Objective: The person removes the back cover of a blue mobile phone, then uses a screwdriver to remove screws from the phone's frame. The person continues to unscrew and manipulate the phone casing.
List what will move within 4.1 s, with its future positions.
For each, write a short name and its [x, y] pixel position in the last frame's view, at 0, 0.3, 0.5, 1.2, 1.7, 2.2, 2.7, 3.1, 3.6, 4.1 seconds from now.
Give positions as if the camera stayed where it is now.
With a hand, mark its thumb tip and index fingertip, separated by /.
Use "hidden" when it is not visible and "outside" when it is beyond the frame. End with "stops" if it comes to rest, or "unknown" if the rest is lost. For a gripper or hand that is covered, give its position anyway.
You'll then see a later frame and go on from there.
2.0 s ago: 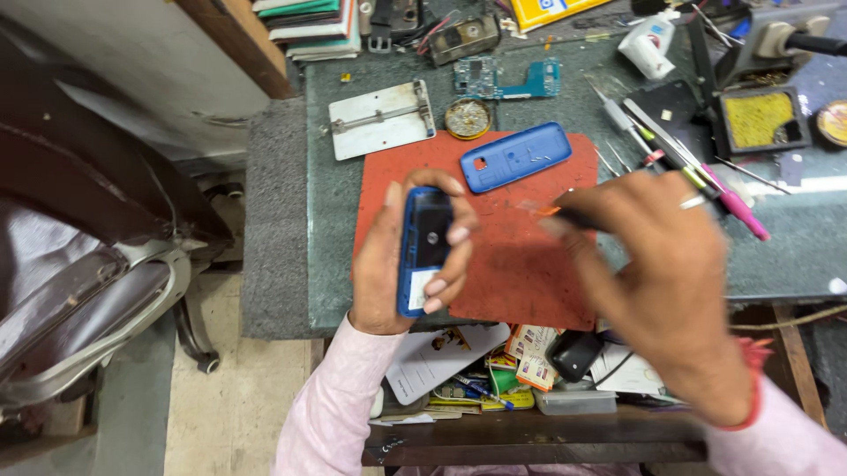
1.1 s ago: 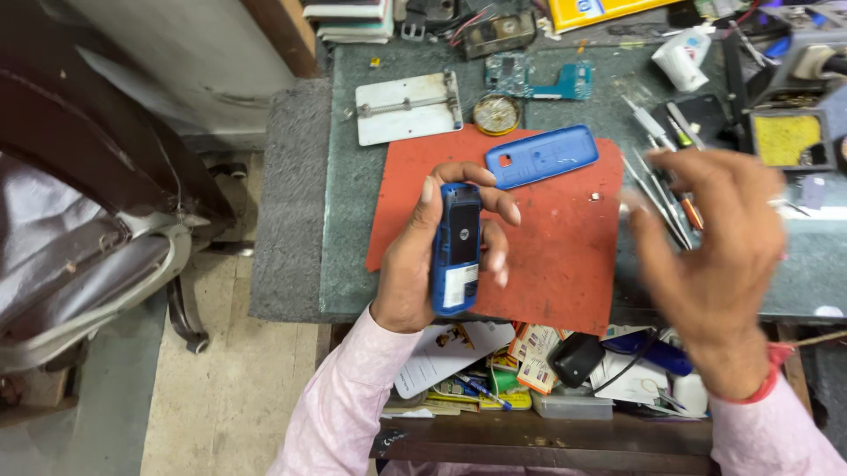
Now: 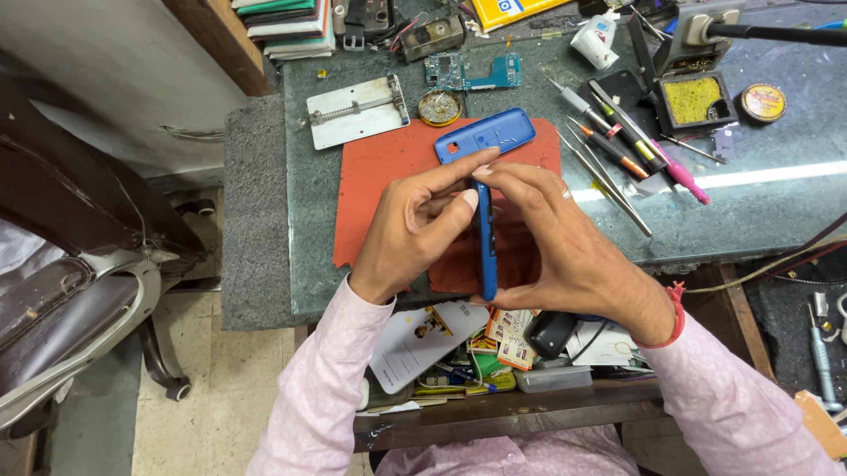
blue mobile phone: [486, 241] [482, 244] [480, 248] [479, 255] [478, 260] [475, 267] [474, 265] [480, 249] [480, 242] [484, 236]
left hand: [469, 200]/[492, 153] [466, 205]/[485, 158] [465, 209]/[485, 159] [465, 213]/[488, 161] [451, 218]/[479, 180] [454, 223]/[482, 191] [459, 225]/[484, 188] [471, 240]/[486, 168] [475, 239]/[488, 162] [474, 235]/[487, 160]
right hand: [491, 301]/[483, 175] [495, 297]/[483, 180] [494, 301]/[481, 183] [486, 306]/[479, 192] [485, 312]/[478, 198] [487, 311]/[474, 208] [485, 311]/[476, 202] [482, 315]/[482, 183] [480, 307]/[482, 175] [481, 306]/[488, 173]

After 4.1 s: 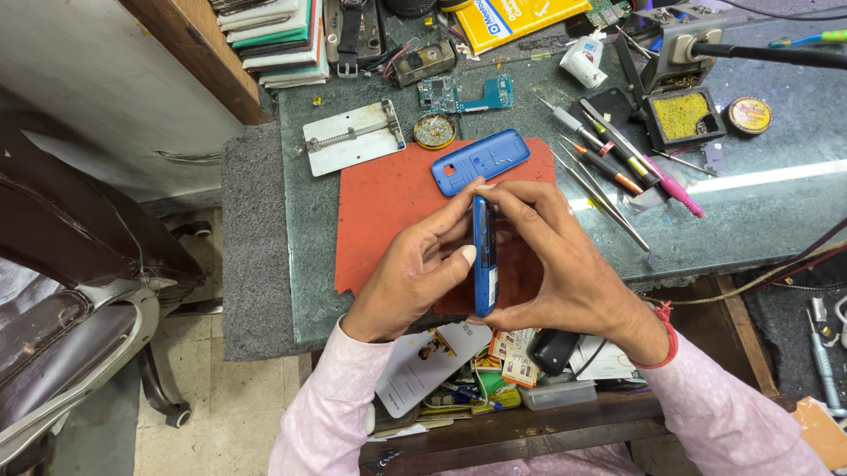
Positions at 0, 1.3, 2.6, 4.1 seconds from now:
blue mobile phone: [484, 255] [486, 258] [465, 252] [475, 262]
orange and black screwdriver: [603, 167] [603, 167] [533, 244] [537, 261]
left hand: [474, 256]/[484, 180] [474, 250]/[485, 181] [450, 248]/[457, 185] [461, 260]/[474, 199]
right hand: [484, 325]/[485, 194] [485, 322]/[488, 196] [566, 256]/[540, 234] [545, 271]/[526, 254]

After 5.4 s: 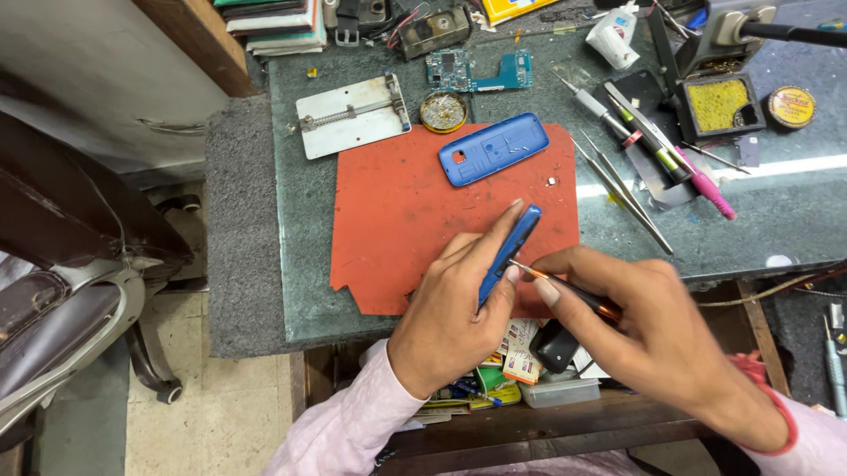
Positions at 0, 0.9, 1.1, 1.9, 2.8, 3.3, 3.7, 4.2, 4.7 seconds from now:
blue mobile phone: [508, 254] [519, 244] [519, 244] [511, 245] [514, 241] [495, 236] [485, 239] [495, 246] [475, 242]
orange and black screwdriver: [569, 287] [553, 280] [573, 286] [527, 272] [522, 266] [514, 251] [533, 251] [558, 255] [527, 248]
left hand: [511, 274]/[517, 202] [510, 279]/[513, 200] [511, 278]/[512, 201] [499, 283]/[505, 204] [501, 286]/[505, 202] [490, 270]/[492, 190] [490, 260]/[484, 194] [494, 275]/[479, 187] [490, 291]/[474, 167]
right hand: [554, 296]/[538, 279] [551, 283]/[529, 292] [547, 289]/[533, 278] [544, 266]/[534, 295] [539, 265]/[526, 289] [529, 282]/[517, 239] [531, 268]/[534, 233] [554, 251]/[558, 244] [537, 243]/[535, 242]

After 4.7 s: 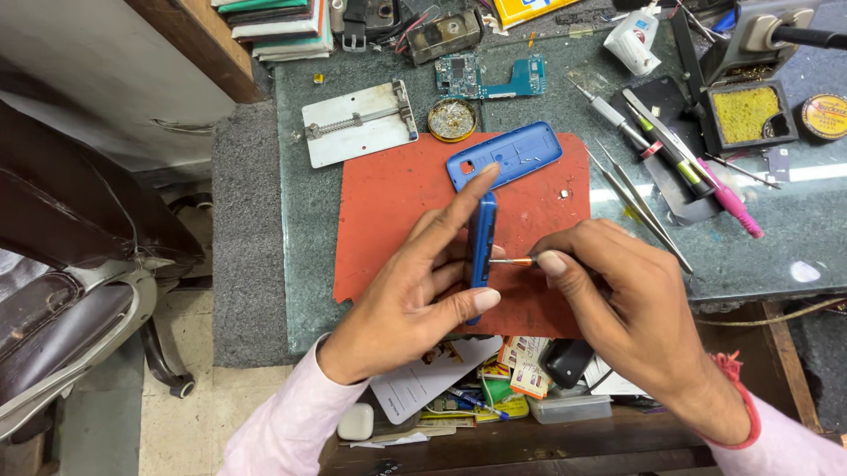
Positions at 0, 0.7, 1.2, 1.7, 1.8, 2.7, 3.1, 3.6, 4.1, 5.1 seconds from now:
blue mobile phone: [482, 255] [478, 258] [478, 261] [480, 261] [477, 260] [477, 257] [468, 249] [515, 249] [530, 254] [506, 251]
orange and black screwdriver: [536, 262] [523, 259] [538, 263] [523, 261] [522, 263] [540, 253] [588, 221] [596, 264] [617, 252] [602, 295]
left hand: [497, 307]/[482, 177] [499, 300]/[476, 175] [498, 304]/[476, 179] [498, 306]/[478, 179] [496, 304]/[477, 180] [498, 299]/[476, 175] [474, 234]/[465, 170] [530, 264]/[526, 171] [532, 278]/[546, 186] [513, 261]/[501, 186]
right hand: [546, 257]/[545, 256] [534, 255]/[539, 255] [528, 271]/[540, 258] [538, 259]/[546, 258] [530, 267]/[541, 260] [525, 268]/[534, 242] [571, 233]/[568, 217] [526, 283]/[517, 222] [537, 289]/[519, 234] [536, 286]/[521, 221]

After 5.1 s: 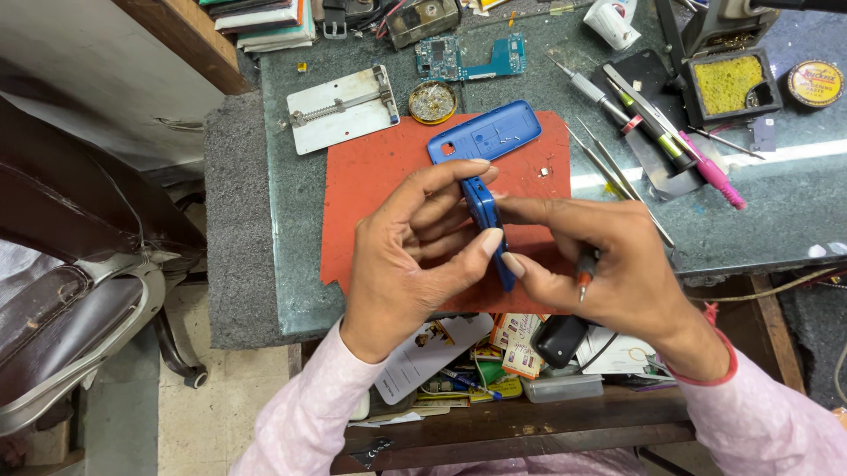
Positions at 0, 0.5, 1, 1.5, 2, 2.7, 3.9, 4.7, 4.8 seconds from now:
blue mobile phone: [488, 231] [490, 232] [484, 224] [433, 283] [442, 306] [467, 265] stops
orange and black screwdriver: [585, 272] [571, 294] [557, 298] [569, 210] [556, 267] [533, 277] [526, 273] [509, 271] [524, 271]
left hand: [492, 240]/[480, 166] [502, 240]/[480, 171] [496, 240]/[471, 170] [396, 264]/[412, 185] [398, 298]/[428, 210] [459, 274]/[455, 189] [460, 266]/[466, 193] [456, 259]/[460, 190] [457, 259]/[460, 189]
right hand: [521, 266]/[504, 201] [513, 270]/[505, 215] [507, 265]/[505, 217] [578, 231]/[542, 187] [561, 279]/[559, 249] [529, 298]/[537, 259] [529, 282]/[535, 265] [529, 279]/[519, 262] [518, 288]/[524, 263]

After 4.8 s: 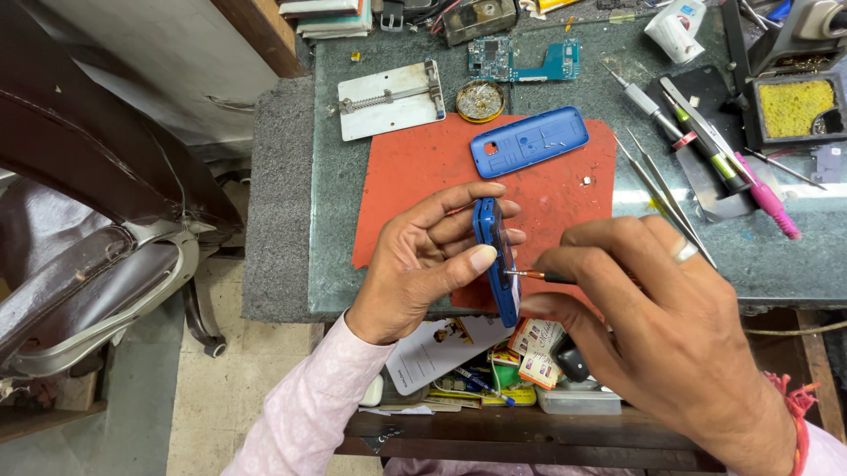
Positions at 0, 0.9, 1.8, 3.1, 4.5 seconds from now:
blue mobile phone: [498, 262] [498, 263] [542, 234] [552, 226] [469, 221]
orange and black screwdriver: [556, 276] [545, 274] [618, 239] [633, 231] [539, 288]
left hand: [487, 258]/[496, 189] [487, 259]/[498, 193] [536, 259]/[544, 169] [552, 297]/[539, 165] [478, 254]/[456, 143]
right hand: [547, 293]/[557, 268] [553, 284]/[559, 268] [545, 274]/[551, 209] [557, 263]/[554, 218] [567, 316]/[546, 281]

